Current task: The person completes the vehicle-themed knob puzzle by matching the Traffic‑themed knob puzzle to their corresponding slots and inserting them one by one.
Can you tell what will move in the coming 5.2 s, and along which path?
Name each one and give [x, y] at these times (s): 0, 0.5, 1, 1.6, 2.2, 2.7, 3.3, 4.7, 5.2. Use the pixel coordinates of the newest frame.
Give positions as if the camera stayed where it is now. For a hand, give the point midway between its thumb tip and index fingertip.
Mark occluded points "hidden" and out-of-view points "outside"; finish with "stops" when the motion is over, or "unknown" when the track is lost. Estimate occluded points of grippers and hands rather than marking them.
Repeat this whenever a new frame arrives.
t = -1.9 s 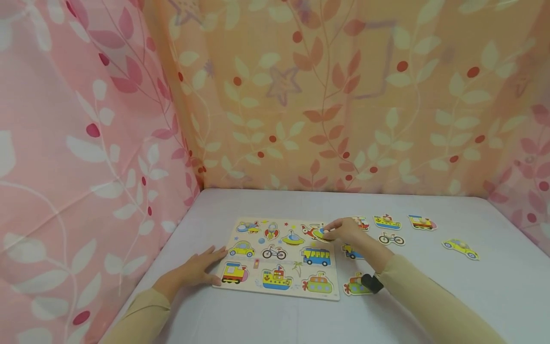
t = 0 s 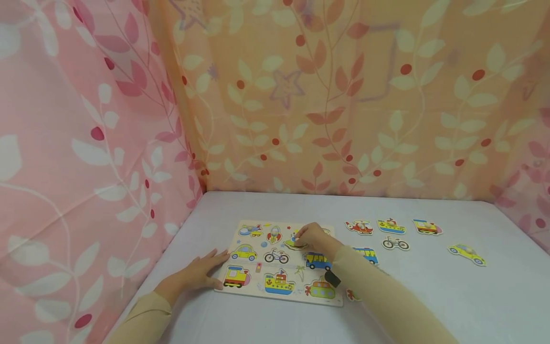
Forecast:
red helicopter puzzle piece: [360, 227] [360, 227] [360, 227] [360, 227] [360, 227] [359, 227] [358, 227] [353, 233] [342, 235]
right hand: [294, 244] [293, 245] [309, 231] [348, 227] [364, 224] [362, 225] [361, 227] [354, 232] [342, 234]

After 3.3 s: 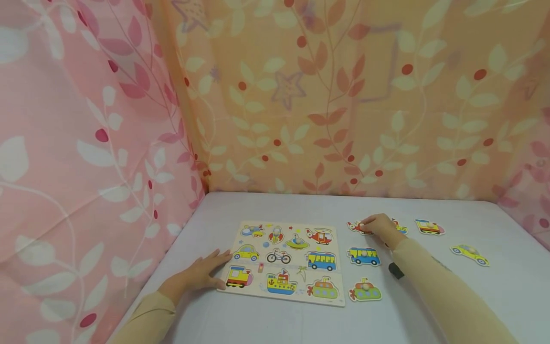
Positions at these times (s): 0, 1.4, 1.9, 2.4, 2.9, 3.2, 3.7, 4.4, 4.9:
red helicopter puzzle piece: [360, 227] [355, 232] [344, 235] [332, 235] [325, 234] [322, 235] stops
right hand: [363, 228] [356, 233] [344, 234] [333, 234] [326, 233] [322, 234] [318, 237] [333, 230] [361, 231]

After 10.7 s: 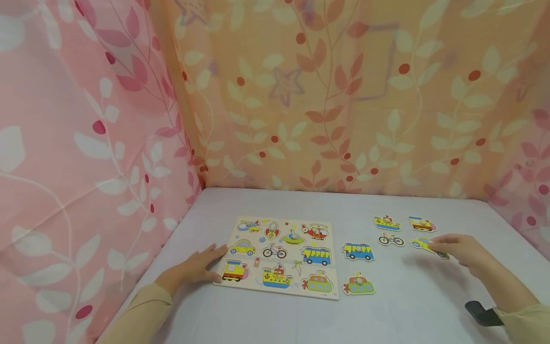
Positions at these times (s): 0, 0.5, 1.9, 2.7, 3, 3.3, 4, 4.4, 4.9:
yellow car puzzle piece: hidden [416, 248] [381, 245] [359, 244] [352, 244] [343, 245] [327, 249] [315, 252] [301, 253]

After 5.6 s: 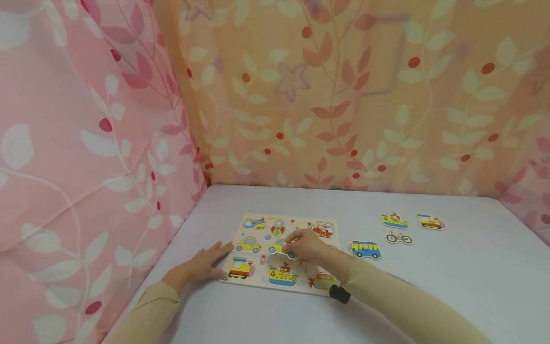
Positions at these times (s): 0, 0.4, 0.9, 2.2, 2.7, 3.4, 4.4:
yellow car puzzle piece: [283, 248] [272, 247] [261, 246] [247, 245] stops
right hand: [282, 249] [270, 248] [261, 246] [250, 243] [288, 232] [336, 227] [391, 222]

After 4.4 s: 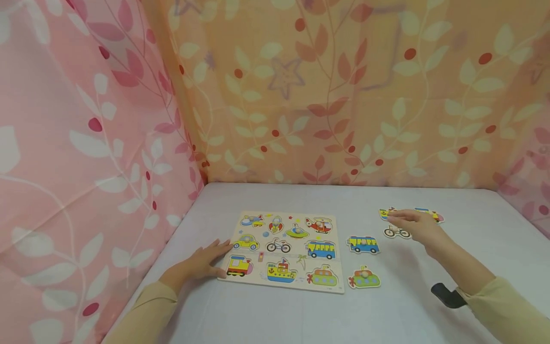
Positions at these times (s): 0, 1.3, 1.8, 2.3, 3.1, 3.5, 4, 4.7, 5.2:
bicycle puzzle piece: [396, 231] [397, 233] [396, 232] [395, 232] [380, 230] [369, 233] [350, 234] [333, 235] [321, 237]
right hand: [389, 217] [394, 233] unknown

